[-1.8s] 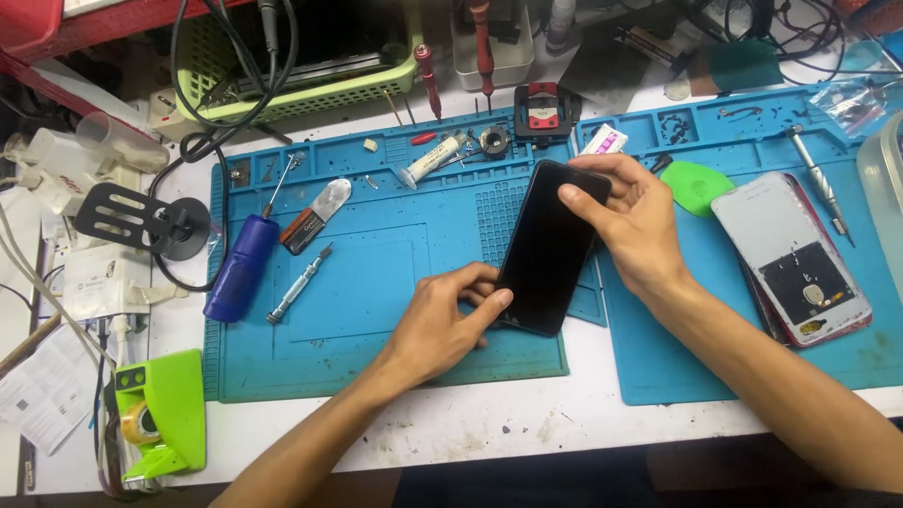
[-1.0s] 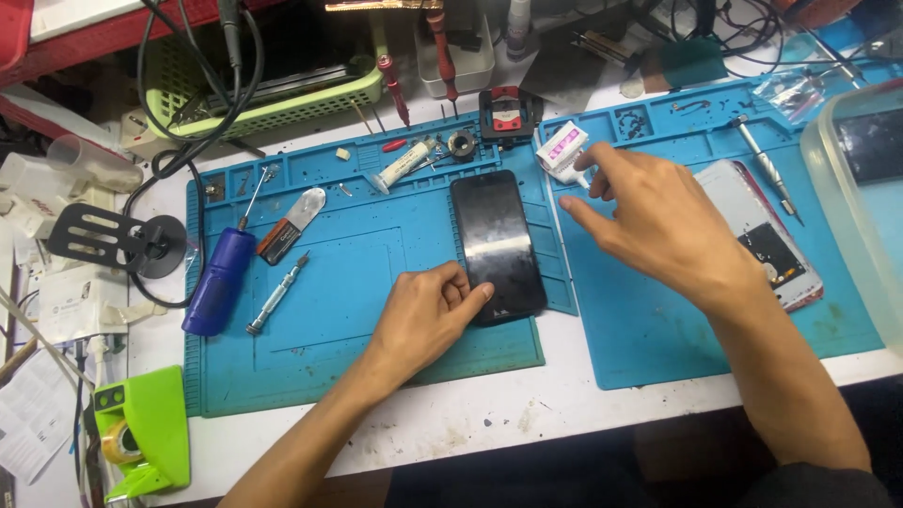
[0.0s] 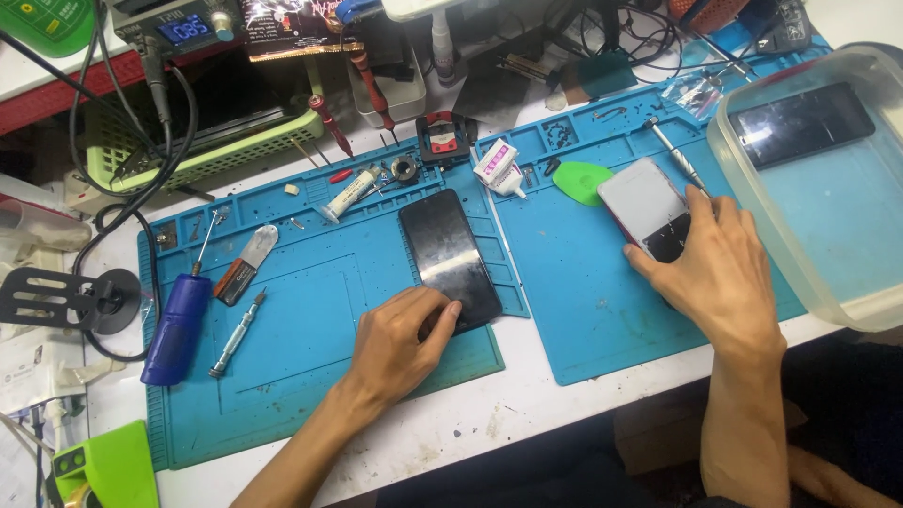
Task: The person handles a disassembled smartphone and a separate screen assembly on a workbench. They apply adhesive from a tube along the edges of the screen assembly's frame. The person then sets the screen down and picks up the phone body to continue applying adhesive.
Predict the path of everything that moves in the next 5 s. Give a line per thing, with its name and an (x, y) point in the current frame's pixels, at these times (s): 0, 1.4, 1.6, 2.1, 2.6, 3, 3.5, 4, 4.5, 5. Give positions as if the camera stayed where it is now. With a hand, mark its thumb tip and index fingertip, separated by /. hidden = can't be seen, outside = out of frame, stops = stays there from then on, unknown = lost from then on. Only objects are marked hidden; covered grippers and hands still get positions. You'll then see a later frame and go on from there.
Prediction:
black smartphone: (449, 262) (449, 262) (449, 262) (449, 262) (440, 263) (447, 258) (563, 250) stops
grey phone back cover: (656, 222) (370, 318) (336, 332) (335, 344) (347, 331) (356, 328) (365, 321) (361, 322) (353, 330) (371, 300)
red phone body with battery: (655, 227) (374, 319) (342, 333) (345, 342) (356, 330) (364, 328) (371, 324) (369, 324) (369, 328) (388, 302)
left hand: (455, 307)/(448, 320) (321, 291)/(343, 288) (291, 320)/(316, 320) (298, 344)/(307, 346) (315, 273)/(314, 292) (325, 275)/(327, 292) (332, 274)/(325, 298) (337, 276)/(332, 296) (334, 287)/(351, 302) (351, 290)/(357, 282)
right hand: (629, 251)/(689, 187) (402, 351)/(324, 261) (389, 344)/(281, 287) (392, 339)/(287, 319) (407, 334)/(412, 216) (439, 318)/(447, 201) (538, 305)/(595, 199) (531, 301)/(575, 196) (402, 340)/(412, 282) (416, 297)/(416, 250)

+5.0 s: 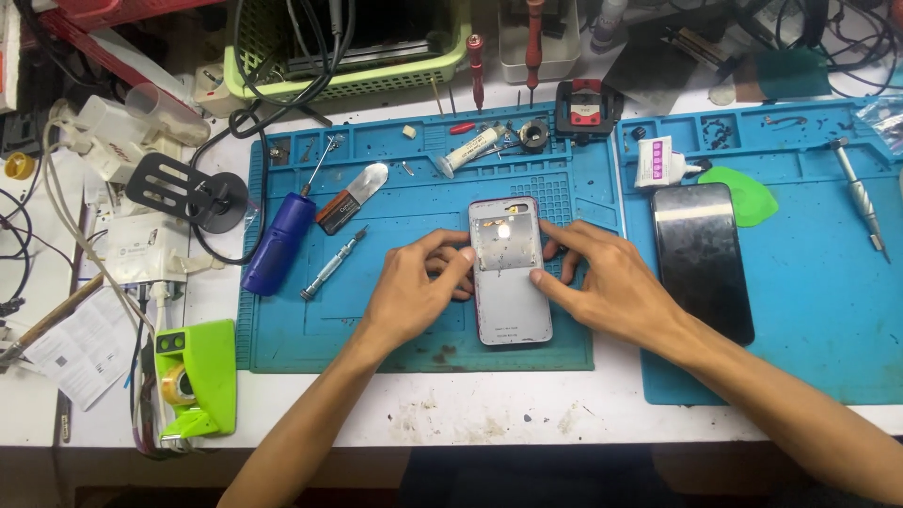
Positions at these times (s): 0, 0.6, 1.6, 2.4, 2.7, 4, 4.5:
grey phone back cover: (509, 271) (497, 263) (396, 264) stops
red phone body with battery: (509, 274) (518, 271) (505, 270) (475, 258) (443, 246) (454, 257) (454, 257)
purple-tinted screen panel: hidden hidden hidden (517, 267) (509, 268) (523, 248) (524, 242)
left hand: (473, 252)/(472, 244) (468, 260)/(465, 254) (370, 246)/(370, 261) (442, 257)/(440, 261) (411, 244)/(413, 250) (430, 261)/(416, 269) (484, 274)/(485, 264)
right hand: (537, 276)/(543, 225) (545, 269)/(539, 230) (532, 342)/(519, 303) (527, 336)/(515, 291) (526, 346)/(514, 288) (513, 324)/(515, 236) (530, 312)/(531, 225)

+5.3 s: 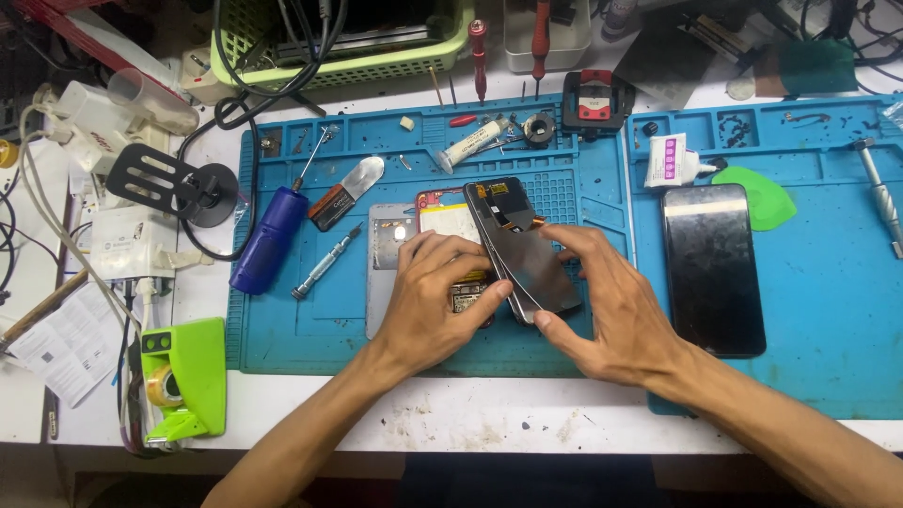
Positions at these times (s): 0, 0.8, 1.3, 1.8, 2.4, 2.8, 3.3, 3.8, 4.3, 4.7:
purple-tinted screen panel: (528, 247) (523, 238) (564, 227) (560, 240) stops
black and grey metal screen frame: (512, 255) (505, 248) (501, 237) (494, 225) (539, 238) (511, 286) (532, 338) (532, 298) (539, 297) (592, 264)
left hand: (508, 286)/(492, 272) (500, 278)/(491, 270) (481, 264)/(480, 264) (449, 241)/(463, 259) (467, 256)/(476, 249) (422, 237)/(443, 229) (471, 279)/(485, 252) (485, 298)/(475, 212) (466, 256)/(486, 208) (528, 151)/(542, 143)
right hand: (538, 316)/(541, 232) (556, 291)/(564, 211) (600, 244)/(598, 192) (586, 255)/(579, 219) (579, 246)/(575, 225) (605, 268)/(523, 301) (558, 303)/(505, 356) (566, 285)/(499, 267) (580, 276)/(503, 272) (647, 231)/(541, 260)

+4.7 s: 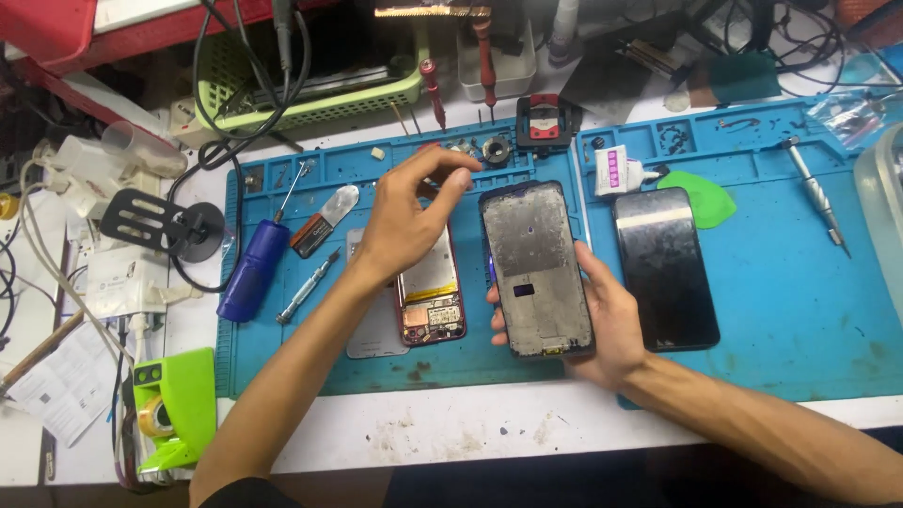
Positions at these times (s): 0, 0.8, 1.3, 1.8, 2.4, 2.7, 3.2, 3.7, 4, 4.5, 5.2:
black and grey metal screen frame: (538, 270) (609, 303) (549, 295) (486, 286) (496, 292) (501, 298) (499, 304) (501, 307) (505, 305) (509, 292) (503, 295)
white and magenta adhesive tube: (618, 171) (617, 168) (427, 196) (394, 225) (414, 252) (420, 254) (421, 253) (427, 268) (428, 266) (418, 254) (383, 244)
left hand: (470, 173)/(482, 165) (633, 190)/(632, 143) (419, 207)/(441, 165) (394, 246)/(387, 191) (385, 242)/(396, 200) (399, 243)/(407, 192) (396, 243)/(410, 198) (407, 245)/(423, 201) (404, 260)/(433, 214) (408, 249)/(412, 212) (375, 237)/(383, 228)
right hand: (581, 236)/(494, 270) (668, 288)/(560, 291) (599, 268)/(504, 293) (511, 252)/(449, 289) (527, 245)/(453, 304) (543, 256)/(465, 319) (550, 254)/(459, 317) (543, 266)/(462, 311) (546, 266)/(464, 305) (561, 256)/(469, 293) (553, 248)/(448, 291)

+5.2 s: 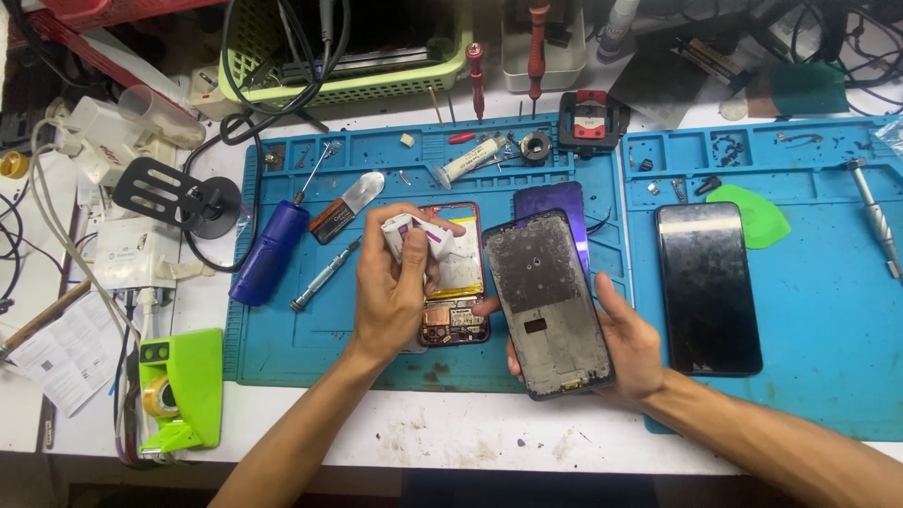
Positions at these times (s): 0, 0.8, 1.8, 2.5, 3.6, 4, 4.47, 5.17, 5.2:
white and magenta adhesive tube: (416, 237) (451, 256) (462, 266) (463, 265) (471, 267) (471, 266) (454, 261) (445, 243) (444, 245)
left hand: (414, 231)/(422, 221) (416, 253)/(464, 212) (462, 265)/(474, 233) (446, 264)/(471, 223) (446, 267)/(483, 216) (467, 265)/(483, 227) (461, 265)/(468, 240) (445, 256)/(448, 220) (445, 256)/(447, 221)
right hand: (612, 260)/(487, 294) (600, 274)/(500, 317) (576, 267)/(509, 299) (568, 288)/(507, 297) (579, 281)/(510, 289) (582, 281)/(512, 280) (602, 245)/(499, 261) (597, 258)/(488, 290) (595, 260)/(489, 291)

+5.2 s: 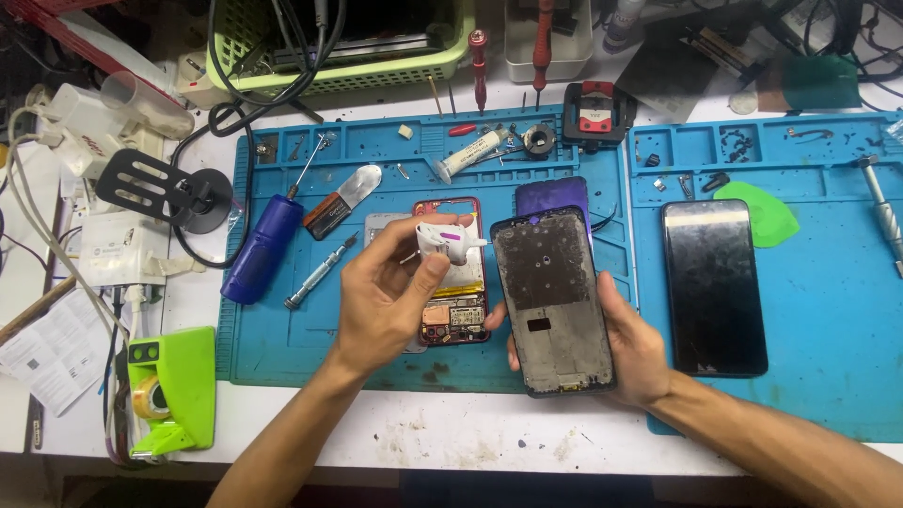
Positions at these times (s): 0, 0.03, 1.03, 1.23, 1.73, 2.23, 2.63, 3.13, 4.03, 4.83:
black and grey metal screen frame: (553, 301) (553, 304) (546, 317) stops
left hand: (446, 256)/(449, 219) (446, 257)/(448, 220) (446, 266)/(445, 235) (451, 267)/(448, 235) (455, 268)/(453, 236) (455, 268)/(452, 238) (454, 268)/(453, 241) (455, 268)/(454, 241) (448, 265)/(445, 241) (454, 266)/(452, 242)
right hand: (605, 260)/(490, 291) (603, 262)/(491, 293) (581, 282)/(494, 306) (581, 281)/(495, 308) (585, 281)/(489, 321) (586, 284)/(493, 319) stops

